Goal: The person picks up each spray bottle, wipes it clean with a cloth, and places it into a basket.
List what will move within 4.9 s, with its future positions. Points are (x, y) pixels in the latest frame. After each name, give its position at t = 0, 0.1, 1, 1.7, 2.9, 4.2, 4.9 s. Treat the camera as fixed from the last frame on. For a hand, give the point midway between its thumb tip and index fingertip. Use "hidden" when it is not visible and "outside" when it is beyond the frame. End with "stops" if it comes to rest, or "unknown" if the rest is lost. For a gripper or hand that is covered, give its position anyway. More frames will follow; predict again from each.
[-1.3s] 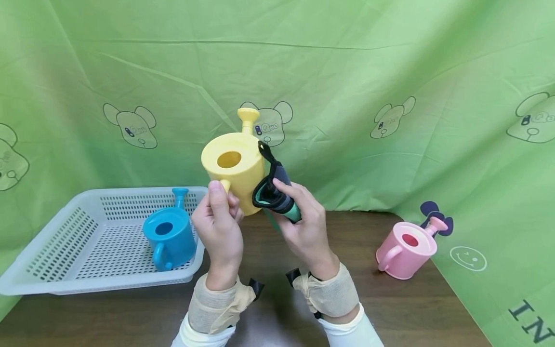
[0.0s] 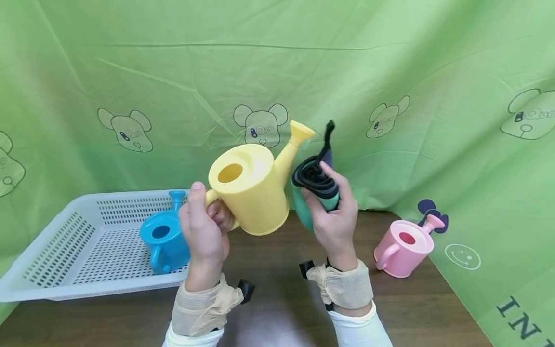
yellow watering can: (251, 189) (255, 189) (267, 193) (250, 190) (260, 217) (250, 197) (246, 203)
green and black cloth: (314, 185) (324, 183) (322, 183) (308, 193) (310, 194) (334, 179) (332, 178)
left hand: (209, 203) (216, 205) (233, 213) (206, 208) (219, 204) (209, 211) (201, 213)
right hand: (318, 177) (330, 173) (324, 174) (306, 191) (313, 193) (337, 174) (333, 176)

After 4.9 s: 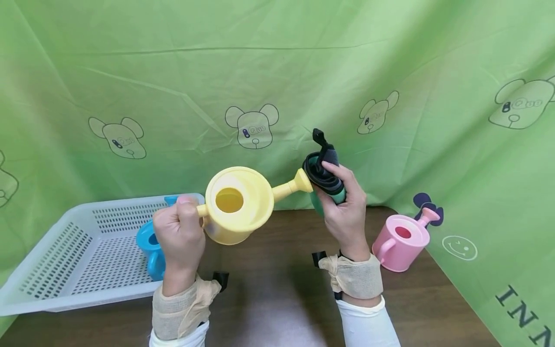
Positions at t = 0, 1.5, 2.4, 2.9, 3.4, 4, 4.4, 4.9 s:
yellow watering can: (238, 204) (232, 197) (253, 214) (256, 216) (233, 205) (241, 209) (252, 218) (251, 216)
green and black cloth: (323, 175) (286, 192) (286, 190) (282, 190) (271, 205) (265, 207) (270, 199) (276, 194)
left hand: (194, 216) (205, 219) (243, 221) (241, 215) (214, 209) (227, 211) (240, 215) (236, 215)
right hand: (324, 174) (286, 195) (287, 192) (284, 196) (281, 213) (273, 212) (277, 205) (283, 200)

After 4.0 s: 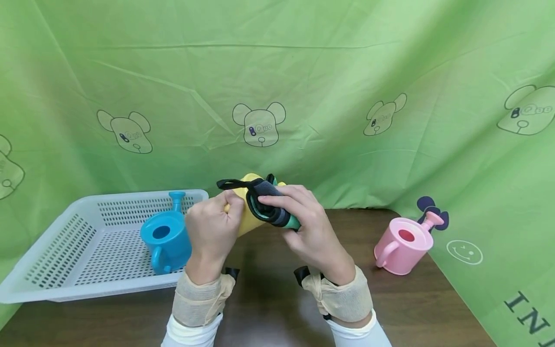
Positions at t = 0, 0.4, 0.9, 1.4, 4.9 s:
yellow watering can: (246, 207) (257, 217) (255, 214) (240, 197) hidden
green and black cloth: (270, 205) (275, 198) (281, 193) (285, 193) (282, 208)
left hand: (232, 209) (245, 213) (241, 213) (209, 204) unknown
right hand: (278, 211) (282, 204) (288, 200) (286, 199) (274, 210)

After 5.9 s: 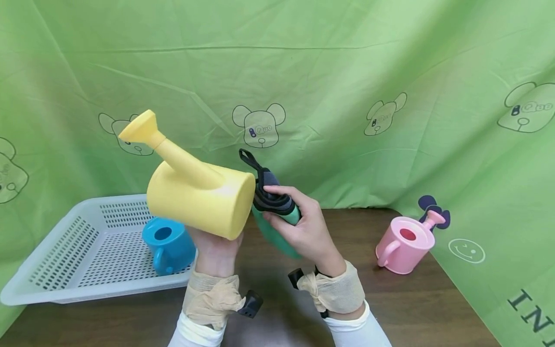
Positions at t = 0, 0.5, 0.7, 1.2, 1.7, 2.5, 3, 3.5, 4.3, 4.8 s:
yellow watering can: hidden (208, 195) (212, 195) (216, 195) (215, 185) (209, 179) (209, 180) (208, 181) (206, 175) (172, 171)
green and black cloth: (274, 208) (274, 213) (278, 210) (284, 203) (278, 207) (262, 219) (263, 210) (283, 194) (261, 219) (266, 214)
right hand: (269, 203) (265, 202) (270, 198) (282, 194) (278, 207) (260, 225) (262, 216) (280, 193) (265, 223) (266, 220)

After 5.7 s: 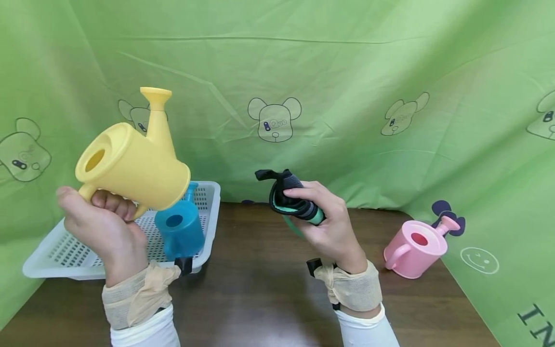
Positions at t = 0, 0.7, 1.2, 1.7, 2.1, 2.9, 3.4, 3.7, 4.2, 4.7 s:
yellow watering can: (136, 168) (109, 190) (116, 208) (137, 228) (138, 234) (152, 232) stops
green and black cloth: (292, 200) (293, 199) (296, 199) (298, 197) (300, 197) (300, 197) (315, 192) (343, 190) (371, 189) (381, 186)
left hand: (83, 197) (62, 197) (83, 202) (113, 217) (120, 233) (116, 236) (141, 196) (170, 190) (184, 195) (219, 201)
right hand: (292, 205) (293, 203) (296, 202) (299, 202) (300, 202) (301, 201) (318, 190) (350, 180) (390, 176) (401, 172)

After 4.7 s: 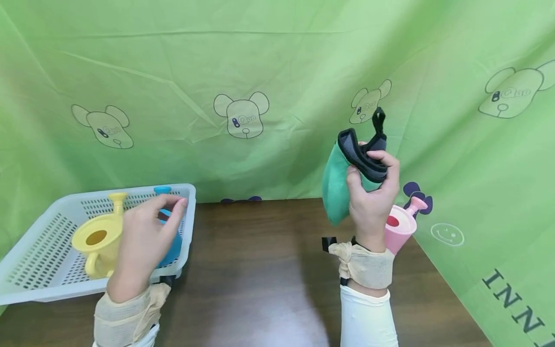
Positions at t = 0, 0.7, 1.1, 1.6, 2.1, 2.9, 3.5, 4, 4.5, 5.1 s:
green and black cloth: (349, 173) (428, 179) (446, 185) (460, 187) (454, 189) (450, 189) (418, 183) (402, 180) (366, 177) (304, 183)
pink watering can: (400, 228) (400, 228) (400, 228) (400, 228) (386, 224) (331, 200) (288, 192) (261, 195) (251, 188) (250, 186)
left hand: (190, 202) (330, 242) (374, 240) (382, 242) (379, 229) (315, 194) (264, 188) (232, 187) (219, 187) (218, 189)
right hand: (366, 159) (482, 169) (503, 177) (511, 178) (495, 173) (489, 175) (449, 166) (427, 161) (381, 158) (305, 167)

